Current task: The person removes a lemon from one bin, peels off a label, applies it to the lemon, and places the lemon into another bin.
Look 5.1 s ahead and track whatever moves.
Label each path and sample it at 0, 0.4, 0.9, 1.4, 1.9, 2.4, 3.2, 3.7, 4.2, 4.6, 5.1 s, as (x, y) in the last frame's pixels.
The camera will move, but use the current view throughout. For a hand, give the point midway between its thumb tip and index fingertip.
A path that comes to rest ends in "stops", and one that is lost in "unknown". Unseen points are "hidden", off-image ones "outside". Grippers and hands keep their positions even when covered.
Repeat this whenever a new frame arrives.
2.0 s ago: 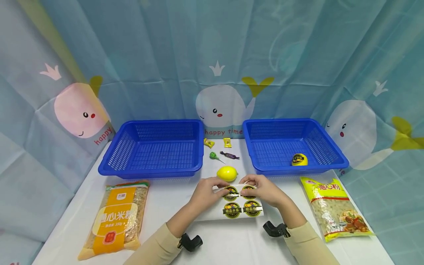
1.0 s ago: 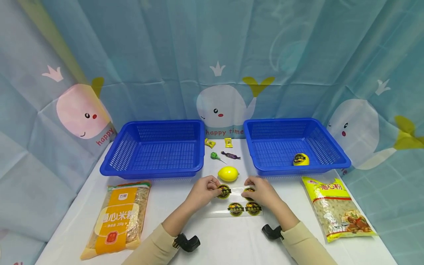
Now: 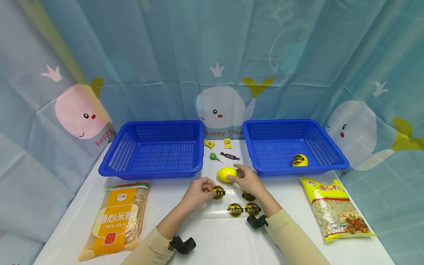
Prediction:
yellow lemon: (227, 174) (230, 174) (231, 179) (232, 187) stops
round black and gold label: (218, 192) (216, 191) (217, 190) (220, 187) (223, 186) (222, 186) (228, 184) stops
left hand: (211, 193) (210, 192) (212, 190) (217, 187) (220, 186) (220, 186) (220, 186) (220, 186) (227, 184) (227, 186) (227, 188)
right hand: (226, 172) (225, 172) (228, 174) (227, 177) (226, 177) (224, 180) (228, 179) (227, 180) (228, 179) (225, 179) (222, 182)

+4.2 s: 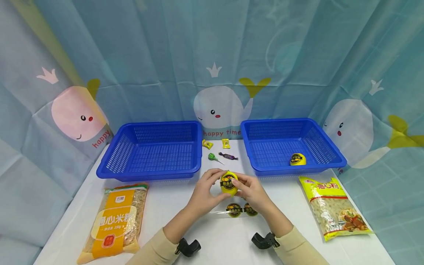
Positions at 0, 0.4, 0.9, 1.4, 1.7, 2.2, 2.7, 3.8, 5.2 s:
left hand: (225, 184) (225, 186) (226, 188) (225, 186) (219, 177) (216, 174) (214, 172) (215, 171) (221, 179)
right hand: (226, 179) (224, 180) (220, 182) (219, 179) (222, 177) (223, 174) (224, 172) (226, 168) (304, 142)

